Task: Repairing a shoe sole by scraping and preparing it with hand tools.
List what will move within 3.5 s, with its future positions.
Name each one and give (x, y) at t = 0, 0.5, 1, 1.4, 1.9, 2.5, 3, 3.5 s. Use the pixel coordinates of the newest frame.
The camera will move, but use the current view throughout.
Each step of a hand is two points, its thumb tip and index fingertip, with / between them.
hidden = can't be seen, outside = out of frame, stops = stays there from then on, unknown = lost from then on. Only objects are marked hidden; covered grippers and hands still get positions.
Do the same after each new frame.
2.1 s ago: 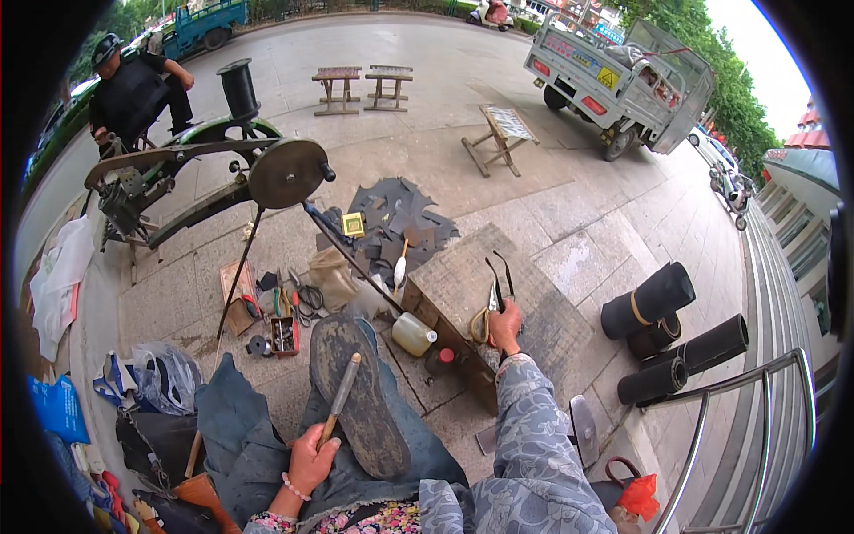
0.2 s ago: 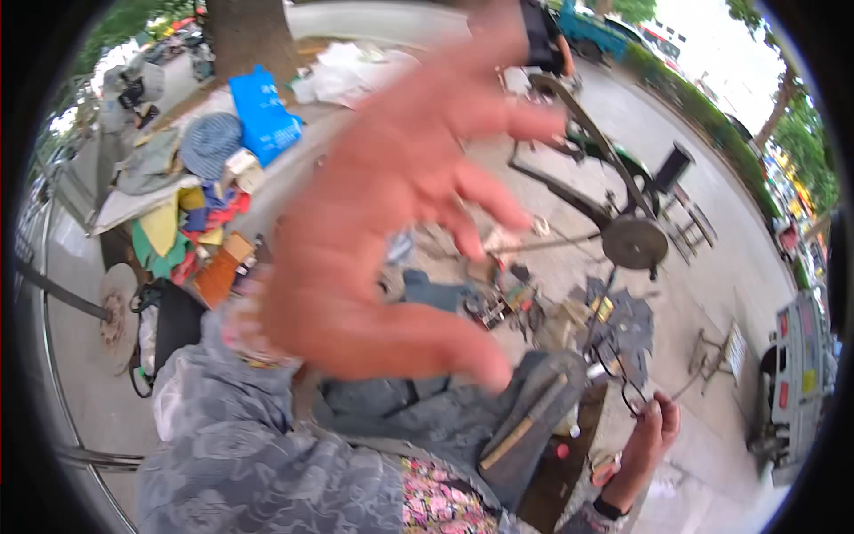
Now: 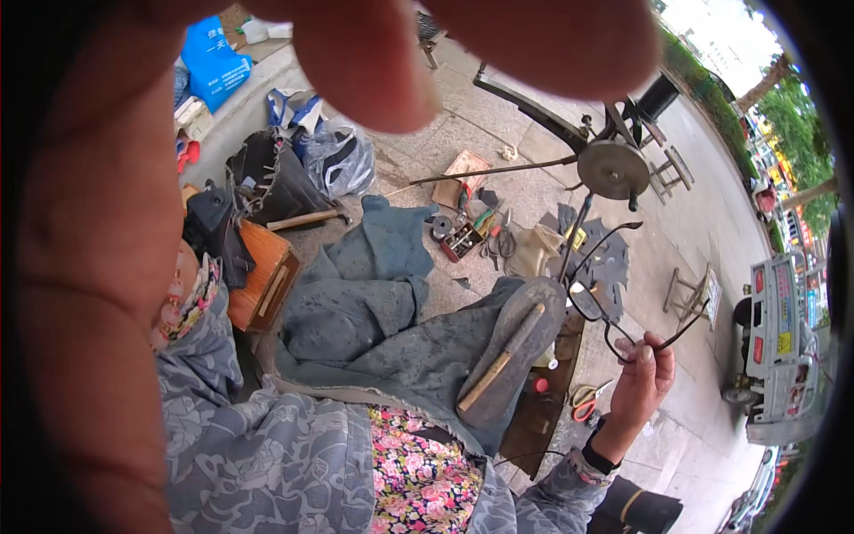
black-framed eyeglasses: (607, 320) (599, 351) (597, 358) (569, 325) (614, 350) (559, 328) (553, 322) (575, 345)
right hand: (649, 351)/(648, 336) (635, 379)/(638, 368) (605, 377)/(608, 362) (606, 360)/(608, 352) (592, 364)/(598, 352) (590, 362)/(595, 350) (580, 360)/(590, 345) (616, 393)/(620, 367)

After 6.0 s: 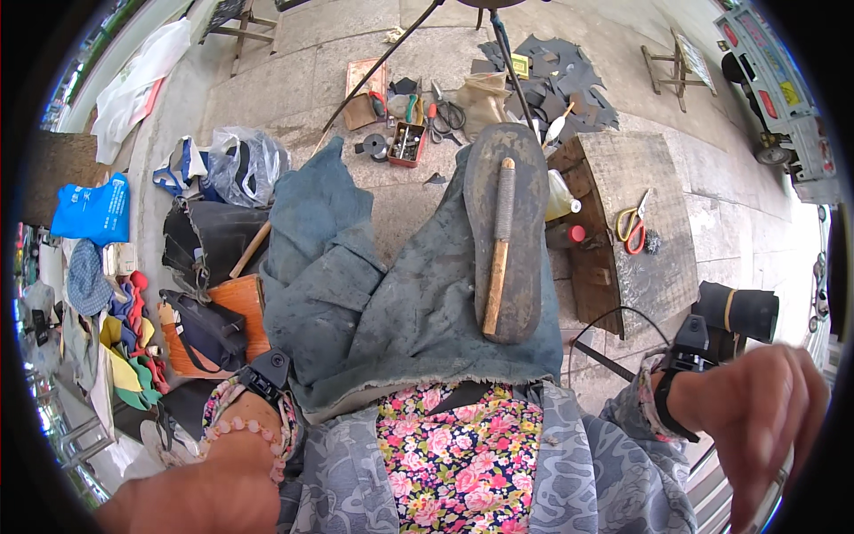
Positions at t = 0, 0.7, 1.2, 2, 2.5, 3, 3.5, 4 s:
wooden-handled rasp: (500, 244) (500, 244) (500, 244) (488, 235) (481, 219) (497, 232) stops

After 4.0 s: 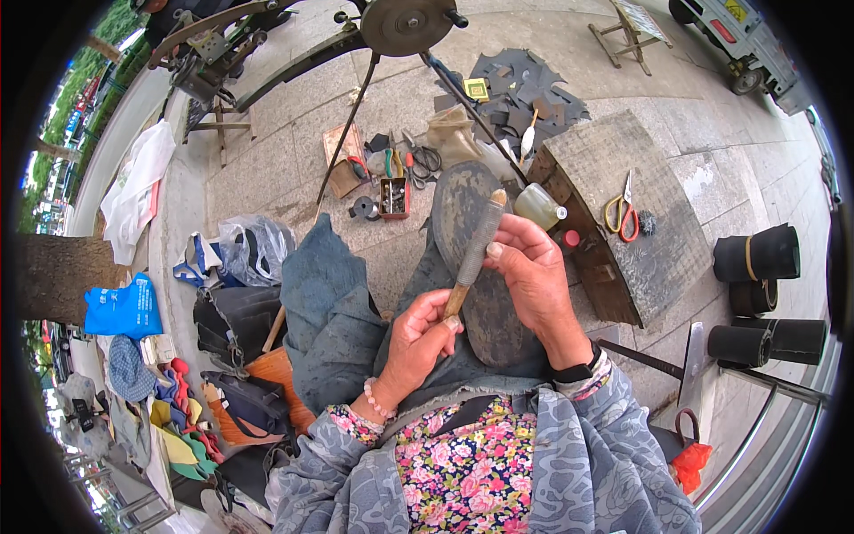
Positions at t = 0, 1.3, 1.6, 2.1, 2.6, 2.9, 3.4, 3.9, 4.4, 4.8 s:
wooden-handled rasp: (466, 275) (531, 281) (551, 270) (548, 236) (544, 193) (555, 172) (550, 152) hidden hidden hidden
worn dark shoe sole: (483, 264) (492, 263) (516, 260) (549, 227) (549, 195) (558, 184) (549, 166) hidden hidden hidden
left hand: (453, 321)/(459, 294) (282, 356)/(277, 334) (286, 315)/(287, 301) (349, 208)/(349, 198) (391, 191)/(384, 188) (401, 198)/(401, 194) (396, 199)/(392, 201) (399, 197)/(396, 198) (400, 184)/(399, 197) (401, 183)/(393, 189)
right hand: (495, 246)/(490, 218) (520, 275)/(528, 232) (538, 276)/(557, 232) (548, 273)/(568, 236) (543, 224)/(583, 205) (545, 216)/(589, 199) (539, 209)/(580, 189) unknown

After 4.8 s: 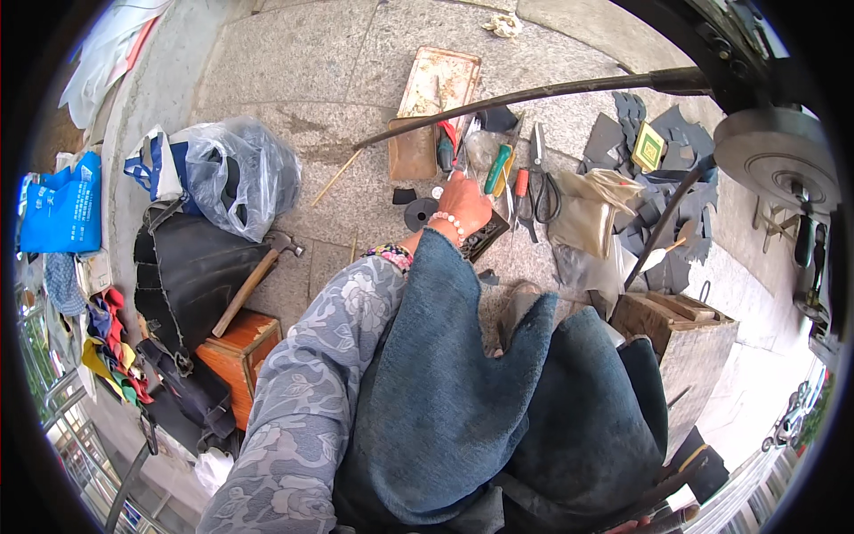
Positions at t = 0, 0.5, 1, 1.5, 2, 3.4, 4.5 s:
worn dark shoe sole: hidden (601, 529) outside outside outside stops
small two-pronged metal tool: hidden (441, 223) (180, 487) outside outside outside outside
left hand: (489, 201)/(472, 195) (440, 219)/(445, 207) (168, 491)/(160, 474) outside outside outside outside

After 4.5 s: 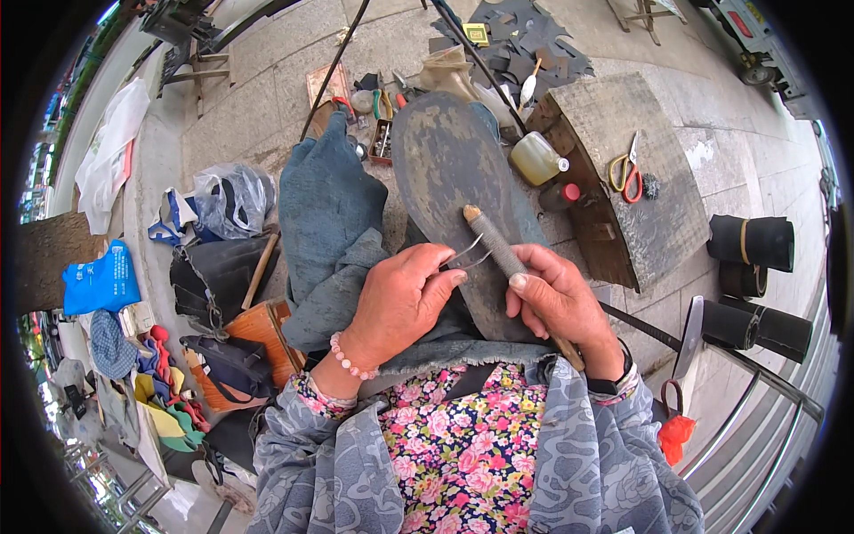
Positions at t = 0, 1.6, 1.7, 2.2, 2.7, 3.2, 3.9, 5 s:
small two-pronged metal tool: (464, 255) (471, 254) (470, 254) (468, 251) (473, 254) (473, 255) (473, 249) (456, 230)
left hand: (458, 275)/(450, 254) (455, 269)/(450, 274) (455, 269)/(450, 274) (458, 265)/(451, 271) (459, 271)/(453, 276) (459, 269)/(453, 274) (466, 266)/(458, 269) (452, 250)/(448, 260)

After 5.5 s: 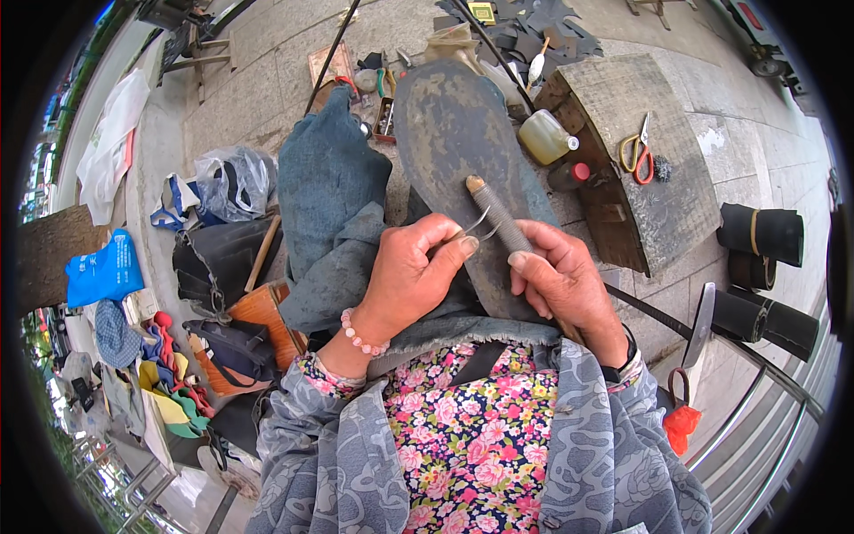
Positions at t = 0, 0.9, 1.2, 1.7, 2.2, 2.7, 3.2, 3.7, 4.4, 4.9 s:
right hand: (514, 259)/(502, 234) (516, 255)/(501, 236) (520, 254)/(502, 235) (520, 254)/(502, 235) (521, 253)/(502, 235) (522, 247)/(501, 232) (524, 244)/(501, 233) (523, 246)/(501, 233) (516, 253)/(499, 234) (518, 253)/(500, 234)

